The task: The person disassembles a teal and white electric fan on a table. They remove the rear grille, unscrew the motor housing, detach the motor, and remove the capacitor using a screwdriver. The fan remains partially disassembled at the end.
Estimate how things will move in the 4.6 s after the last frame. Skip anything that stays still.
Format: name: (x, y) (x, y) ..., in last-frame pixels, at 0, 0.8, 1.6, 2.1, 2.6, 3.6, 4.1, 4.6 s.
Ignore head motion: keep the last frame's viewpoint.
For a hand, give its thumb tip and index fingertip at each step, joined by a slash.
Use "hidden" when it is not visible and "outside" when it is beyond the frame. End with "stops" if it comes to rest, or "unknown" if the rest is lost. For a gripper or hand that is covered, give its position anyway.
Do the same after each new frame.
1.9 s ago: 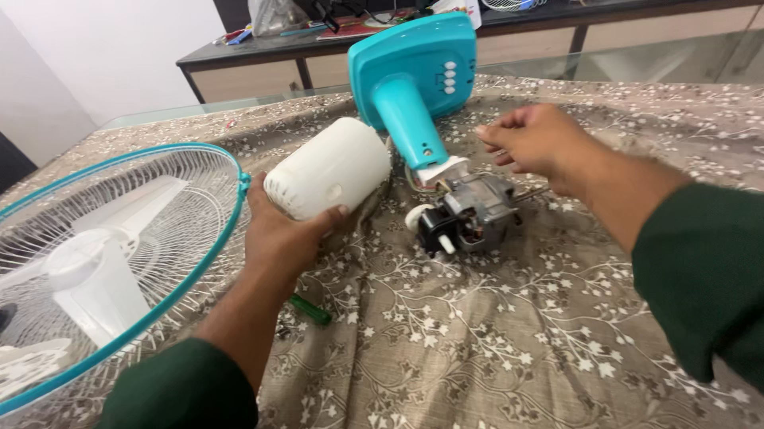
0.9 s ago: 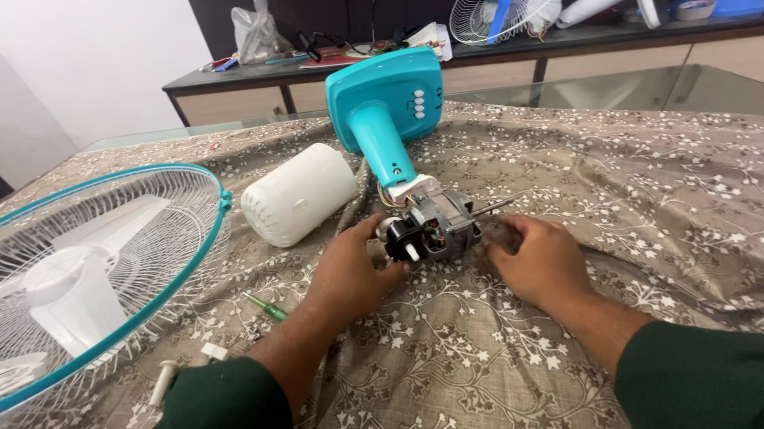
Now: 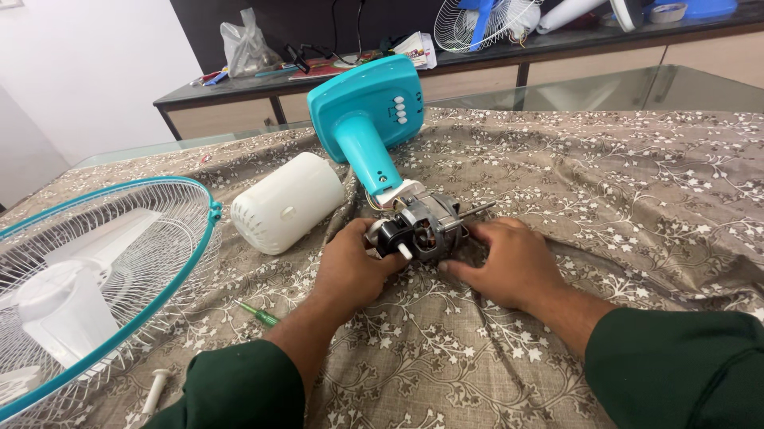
teal fan base with attached motor: (381, 176) (373, 178) (373, 175) (374, 170) (376, 165) (355, 153) (350, 150) (344, 150)
left hand: (404, 260)/(378, 231) (386, 269)/(361, 227) (389, 264)/(363, 221) (376, 262)/(353, 226) (368, 261)/(352, 224) (379, 249)/(369, 244) (358, 243)/(367, 232) (367, 248)/(362, 236)
right hand: (449, 269)/(472, 230) (444, 271)/(445, 235) (447, 237)/(450, 233) (456, 226)/(457, 217) (439, 197)/(431, 184) (313, 246)/(364, 146) (294, 346)/(292, 284) (284, 351)/(288, 293)

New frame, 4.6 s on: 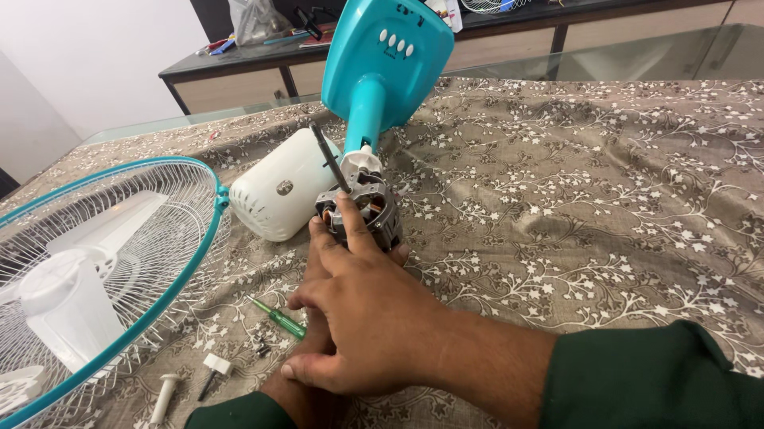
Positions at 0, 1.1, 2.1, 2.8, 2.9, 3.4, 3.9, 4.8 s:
teal fan base with attached motor: (362, 133) (361, 134) (373, 136) (423, 151) (421, 151) (427, 150) (443, 117) (557, 53)
left hand: (389, 251)/(382, 233) (397, 253)/(356, 227) (398, 258)/(360, 198) (399, 270)/(398, 201) (403, 270)/(399, 199) (403, 262)/(371, 221) (398, 258)/(347, 200) (398, 256)/(376, 226)
right hand: (294, 374)/(298, 303) (366, 229)/(365, 210) (385, 235)/(411, 175) (436, 249)/(446, 214) (438, 245)/(452, 215) (444, 273)/(479, 179) (460, 235)/(488, 157) (567, 162)/(557, 140)

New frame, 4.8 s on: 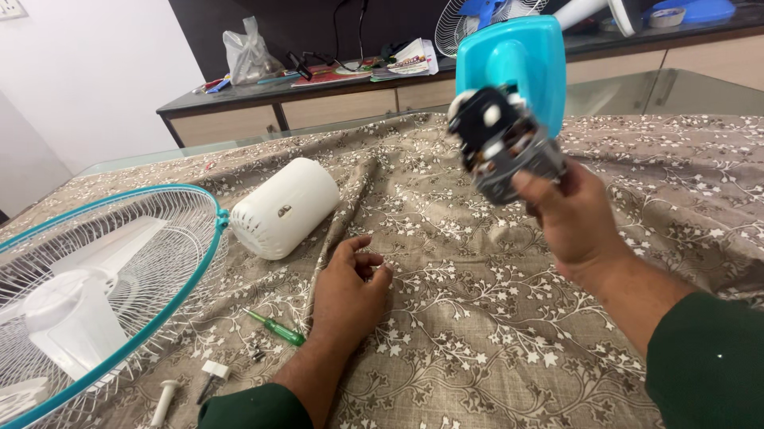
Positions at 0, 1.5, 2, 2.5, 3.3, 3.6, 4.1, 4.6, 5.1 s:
teal fan base with attached motor: (510, 95) (422, 191) (418, 193) (419, 196) (408, 202) (405, 208) (419, 205) stops
left hand: (384, 268)/(365, 241) (378, 253)/(385, 253) (378, 252)/(387, 272) (387, 256)/(408, 237) (369, 295)/(365, 308) (355, 295)/(366, 309) (406, 308)/(422, 324) (405, 310)/(420, 324) (341, 355)/(345, 371)
right hand: (522, 181)/(517, 164) (456, 317)/(460, 228) (464, 313)/(471, 227) (470, 317)/(470, 233) (463, 329)/(468, 244) (456, 332)/(459, 234) (428, 281)/(416, 263) (425, 274)/(418, 261) (421, 279)/(414, 260)

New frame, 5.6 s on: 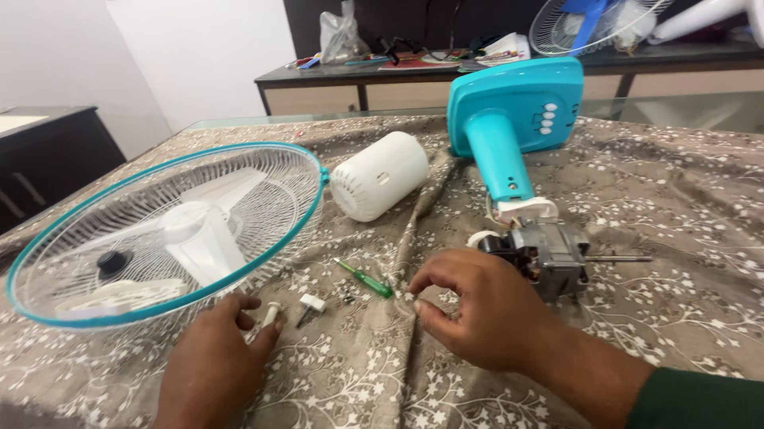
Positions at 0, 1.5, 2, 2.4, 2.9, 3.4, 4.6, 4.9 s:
green screwdriver: (364, 279) (503, 351) (556, 357) (553, 360) (557, 363) (535, 334) (516, 335) (518, 337)
left hand: (276, 324)/(252, 311) (346, 297)/(326, 282) (516, 262)/(488, 222) (534, 255)/(506, 236) (472, 258)/(478, 242) (492, 286)/(483, 242) (490, 284)/(488, 237) (491, 284)/(489, 238)
right hand: (421, 303)/(414, 284) (525, 360)/(524, 366) (561, 369)/(554, 371) (559, 372)/(543, 368) (545, 371)/(554, 384) (544, 335)/(525, 345) (526, 327)/(493, 336) (530, 330)/(494, 338)

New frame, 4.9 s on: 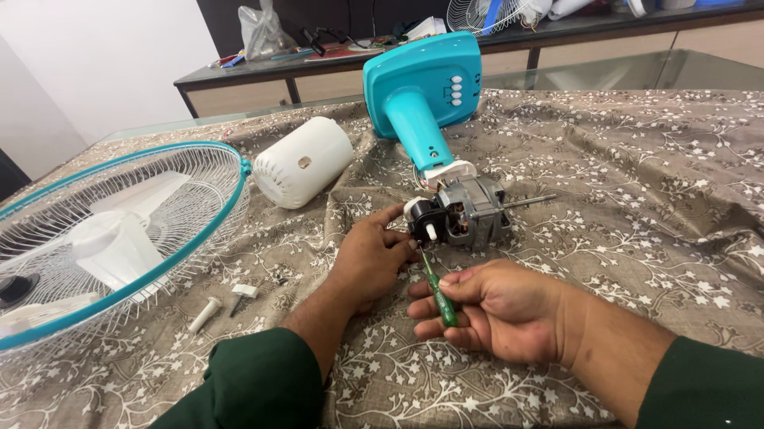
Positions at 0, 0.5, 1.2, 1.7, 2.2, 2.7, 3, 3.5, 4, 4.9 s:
left hand: (412, 247)/(407, 206) (412, 243)/(407, 204) (414, 242)/(407, 207) (415, 244)/(408, 209) (433, 250)/(409, 211) (424, 242)/(404, 209) (422, 244)/(407, 210) (431, 248)/(397, 206) (422, 253)/(398, 207) (419, 249)/(392, 215)
right hand: (445, 280)/(418, 294) (448, 273)/(419, 289) (429, 270)/(422, 281) (414, 277)/(424, 282) (420, 289)/(439, 280) (445, 265)/(426, 284) (430, 283)/(433, 292) (419, 283)/(436, 281) (428, 291)/(437, 284) (431, 279)/(426, 285)

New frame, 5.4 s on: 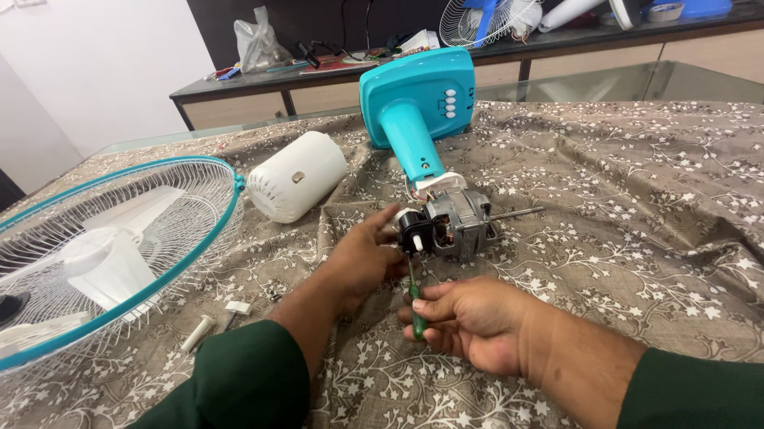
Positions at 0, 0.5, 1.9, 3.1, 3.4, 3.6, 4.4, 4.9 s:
left hand: (401, 257)/(394, 208) (405, 263)/(402, 208) (411, 264)/(396, 210) (413, 262)/(399, 213) (415, 265)/(398, 214) (416, 268)/(399, 213) (412, 262)/(395, 213) (410, 262)/(394, 214)
right hand: (420, 302)/(415, 301) (414, 299)/(412, 297) (419, 305)/(429, 298) (425, 302)/(428, 302) (416, 302)/(423, 302) (407, 306)/(420, 299) (414, 300)/(417, 303) (419, 286)/(414, 308)

